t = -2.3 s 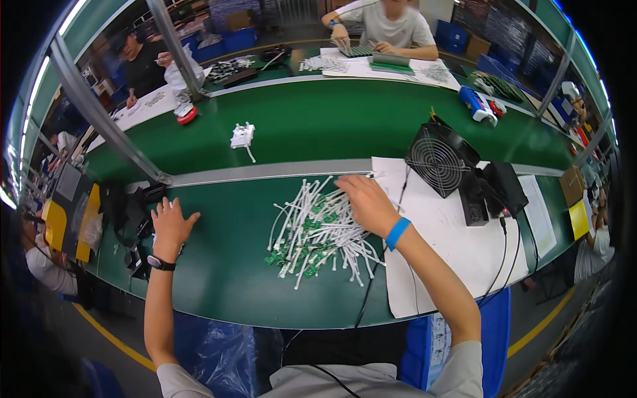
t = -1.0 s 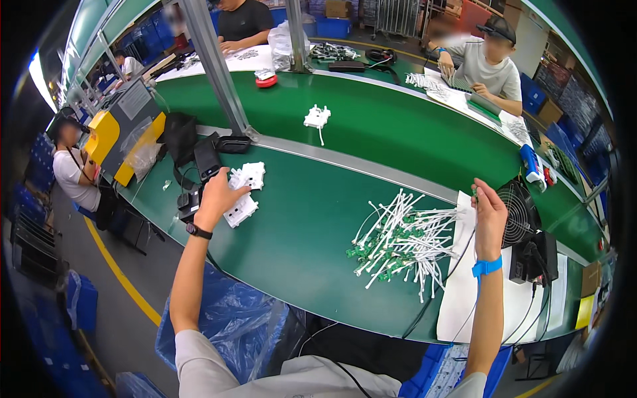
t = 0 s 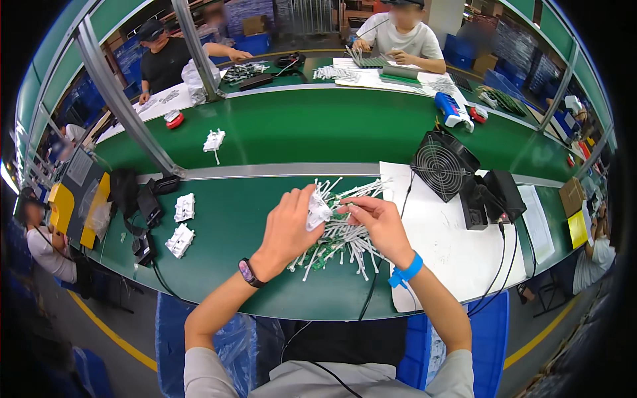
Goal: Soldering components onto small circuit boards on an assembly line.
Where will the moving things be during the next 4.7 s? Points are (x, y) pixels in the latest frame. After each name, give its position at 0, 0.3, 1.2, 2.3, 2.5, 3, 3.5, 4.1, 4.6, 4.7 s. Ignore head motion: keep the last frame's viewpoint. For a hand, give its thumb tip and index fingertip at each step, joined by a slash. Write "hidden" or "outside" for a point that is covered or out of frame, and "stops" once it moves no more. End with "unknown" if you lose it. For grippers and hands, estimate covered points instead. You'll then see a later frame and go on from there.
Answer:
white plastic housing: (317, 210) (340, 214) (357, 208) (420, 244) (423, 233) (415, 239) stops
small green circuit board with white cable: (339, 207) (352, 206) (375, 206) (428, 243) (429, 230) (422, 237) stops
black soldering iron: (491, 202) (491, 202) (491, 202) (494, 205) (504, 211) (473, 236) stops
left hand: (317, 222)/(312, 186) (335, 225)/(338, 190) (368, 212)/(368, 195) (426, 243)/(426, 225) (428, 239)/(428, 211) (396, 253)/(417, 234) (403, 260)/(423, 236) (402, 258)/(422, 236) (396, 255)/(420, 234) (396, 255)/(420, 236)
right hand: (351, 208)/(343, 199) (358, 211)/(359, 208) (386, 209)/(381, 204) (484, 194)/(486, 194) (500, 207)/(502, 207) (468, 233)/(471, 237) (466, 231)/(468, 237) stops

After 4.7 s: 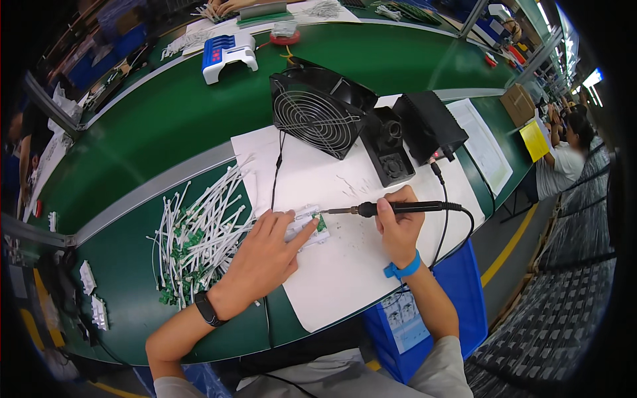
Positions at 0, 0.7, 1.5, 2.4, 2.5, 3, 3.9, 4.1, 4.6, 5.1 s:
white plastic housing: (308, 225) (301, 221) (297, 220) (318, 209) (321, 209) (321, 207) (321, 208) (322, 207) (324, 206) (327, 204)
small green circuit board with white cable: (318, 222) (312, 220) (309, 218) (323, 191) (325, 191) (324, 189) (325, 190) (325, 190) (327, 190) (330, 189)
black soldering iron: (383, 208) (389, 210) (388, 212) (377, 207) (376, 205) (375, 207) (392, 208) (402, 207) (458, 154) (419, 137)
left hand: (290, 255)/(312, 222) (276, 247)/(309, 218) (272, 245)/(305, 217) (320, 239)/(317, 212) (321, 239)/(318, 212) (323, 239)/(318, 213) (322, 239)/(317, 213) (323, 239)/(316, 213) (326, 237)/(318, 212) (328, 234)/(322, 212)
right hand: (376, 200)/(383, 206) (381, 200)/(388, 209) (366, 208)/(374, 214) (369, 196)/(376, 202) (368, 196)/(374, 201) (370, 198)/(376, 204) (387, 194)/(392, 205) (402, 193)/(404, 204) (456, 138)/(453, 147) (399, 128)/(407, 126)

